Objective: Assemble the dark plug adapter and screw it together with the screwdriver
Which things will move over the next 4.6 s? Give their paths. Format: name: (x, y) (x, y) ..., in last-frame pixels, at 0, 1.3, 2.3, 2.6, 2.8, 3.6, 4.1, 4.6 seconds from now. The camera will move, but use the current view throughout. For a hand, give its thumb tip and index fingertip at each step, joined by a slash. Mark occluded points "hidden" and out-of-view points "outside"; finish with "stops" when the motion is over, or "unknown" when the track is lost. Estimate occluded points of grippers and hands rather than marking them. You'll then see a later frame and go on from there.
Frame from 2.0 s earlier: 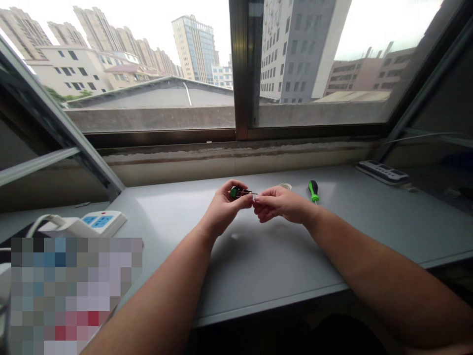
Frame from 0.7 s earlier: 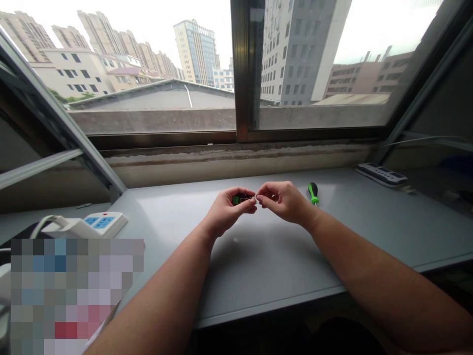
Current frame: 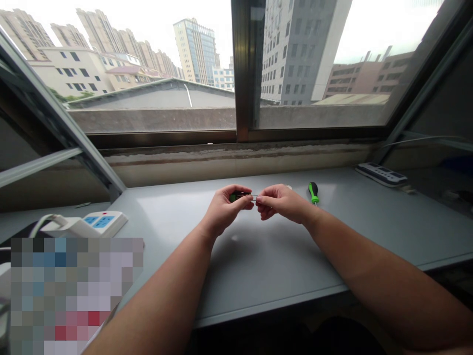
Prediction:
dark plug adapter body with prongs and green insert: (237, 196) (238, 197) (227, 190) (221, 190) (219, 194) (245, 197) (249, 196) (250, 196)
dark plug adapter cover: hidden hidden (234, 207) (234, 207) (235, 209) (254, 195) stops
left hand: (256, 197)/(251, 193) (256, 199)/(252, 194) (243, 187)/(235, 184) (227, 180)/(220, 180) (225, 180)/(217, 181) (245, 194)/(239, 191) (248, 195)/(241, 192) (246, 193)/(243, 191)
right hand: (251, 200)/(258, 207) (262, 198)/(261, 197) (292, 170)/(292, 171) (257, 202)/(248, 192) (244, 215)/(233, 210) (252, 203)/(250, 193) (256, 200)/(252, 192) (257, 201)/(252, 192)

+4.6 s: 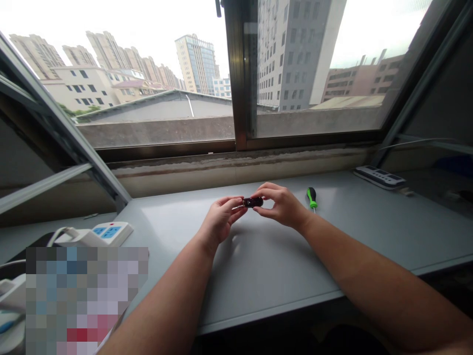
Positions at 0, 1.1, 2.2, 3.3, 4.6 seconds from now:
dark plug adapter body with prongs and green insert: (250, 203) (250, 203) (253, 207) (241, 207) (249, 214)
dark plug adapter cover: (255, 201) (254, 201) (256, 205) (243, 200) (251, 208)
left hand: (245, 200)/(242, 199) (243, 198)/(242, 198) (254, 208)/(254, 200) (249, 207)/(240, 200) (259, 216)/(253, 206)
right hand: (257, 208)/(251, 200) (255, 208)/(249, 200) (257, 216)/(257, 205) (292, 203)/(291, 201) (277, 213)/(270, 216)

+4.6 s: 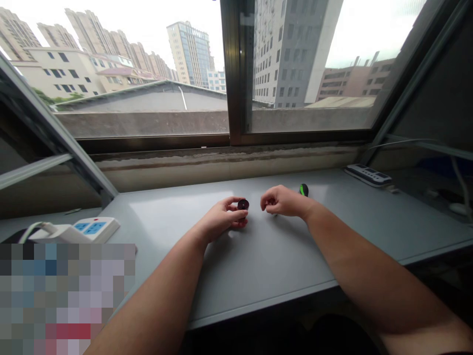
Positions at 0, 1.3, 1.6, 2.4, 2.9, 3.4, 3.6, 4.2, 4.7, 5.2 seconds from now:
dark plug adapter cover: (243, 204) (245, 208) (245, 209) (247, 213) (250, 211) (245, 209) hidden hidden hidden hidden
white round lamp socket: (277, 191) (277, 191) (277, 191) (277, 191) (275, 192) (252, 205) (251, 207) (250, 211) stops
left hand: (251, 212)/(246, 202) (255, 216)/(249, 207) (256, 217)/(251, 209) (255, 220)/(253, 213) (254, 219)/(253, 209) (253, 222)/(250, 207) (253, 222)/(250, 207) (252, 224)/(253, 210) stops
right hand: (270, 209)/(263, 212) (262, 215)/(260, 217) (253, 209)/(250, 210) (251, 213)/(248, 211) (273, 195)/(274, 194) (255, 218)/(247, 200) (253, 221)/(247, 204) (257, 223)/(239, 208) (257, 223)/(238, 211) (259, 222)/(243, 212)

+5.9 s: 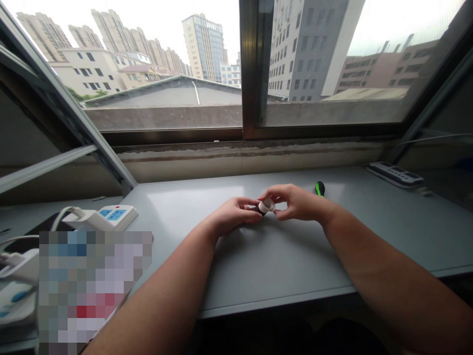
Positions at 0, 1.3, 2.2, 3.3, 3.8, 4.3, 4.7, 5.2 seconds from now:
dark plug adapter body with prongs and green insert: (259, 210) (256, 208) (258, 206) (259, 209) (255, 201) (255, 201) (255, 204) (257, 204)
white round lamp socket: (266, 205) (265, 199) (262, 196) (264, 199) stops
left hand: (266, 219)/(265, 207) (261, 204)/(255, 197) (259, 202)/(258, 195) (261, 207)/(259, 197) (266, 209)/(260, 193) (266, 209)/(258, 194) (270, 211)/(265, 184) (271, 211)/(266, 198)
right hand: (277, 214)/(259, 203) (273, 209)/(261, 200) (267, 204)/(261, 189) (271, 210)/(264, 196) (269, 209)/(260, 191) (268, 210)/(257, 190) (269, 211)/(261, 189) (269, 212)/(269, 193)

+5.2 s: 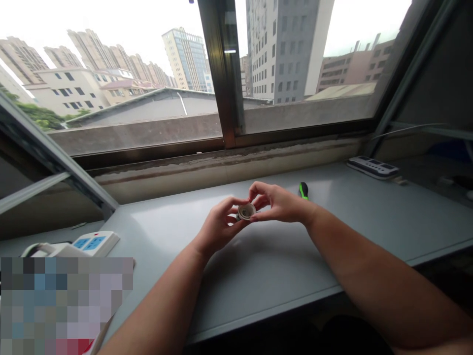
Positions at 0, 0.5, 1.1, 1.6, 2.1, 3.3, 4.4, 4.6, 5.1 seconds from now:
dark plug adapter body with prongs and green insert: (241, 216) (258, 224) stops
white round lamp socket: (247, 211) (251, 223) stops
green and black screwdriver: (303, 190) (305, 194) (287, 161) (274, 174) (273, 176) (253, 194) (253, 207) (252, 204) (255, 199)
left hand: (255, 222)/(249, 208) (259, 233)/(251, 219) (259, 232)/(251, 219) (258, 231)/(257, 218) stops
right hand: (251, 223)/(252, 203) (295, 193)/(304, 183) (282, 168)/(287, 139) (269, 185)/(272, 150) (269, 191)/(272, 157) (256, 200)/(251, 185) (256, 216)/(244, 201) (249, 208)/(245, 195) (254, 198)/(254, 185)

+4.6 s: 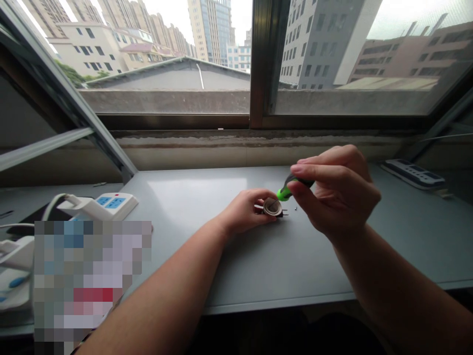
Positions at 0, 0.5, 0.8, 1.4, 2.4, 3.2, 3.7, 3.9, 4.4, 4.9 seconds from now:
green and black screwdriver: (292, 187) (294, 182) (286, 180) (287, 183) (291, 183) (296, 179) (289, 178) (287, 179) (307, 177) (295, 186)
right hand: (289, 191)/(295, 174) (299, 181)/(304, 164) (289, 183)/(295, 162) (282, 190)/(294, 171) (308, 185)/(300, 165) (291, 180)/(310, 173) (289, 180)/(298, 172) (288, 184)/(295, 171) (297, 203)/(328, 164) (291, 211)/(311, 177)

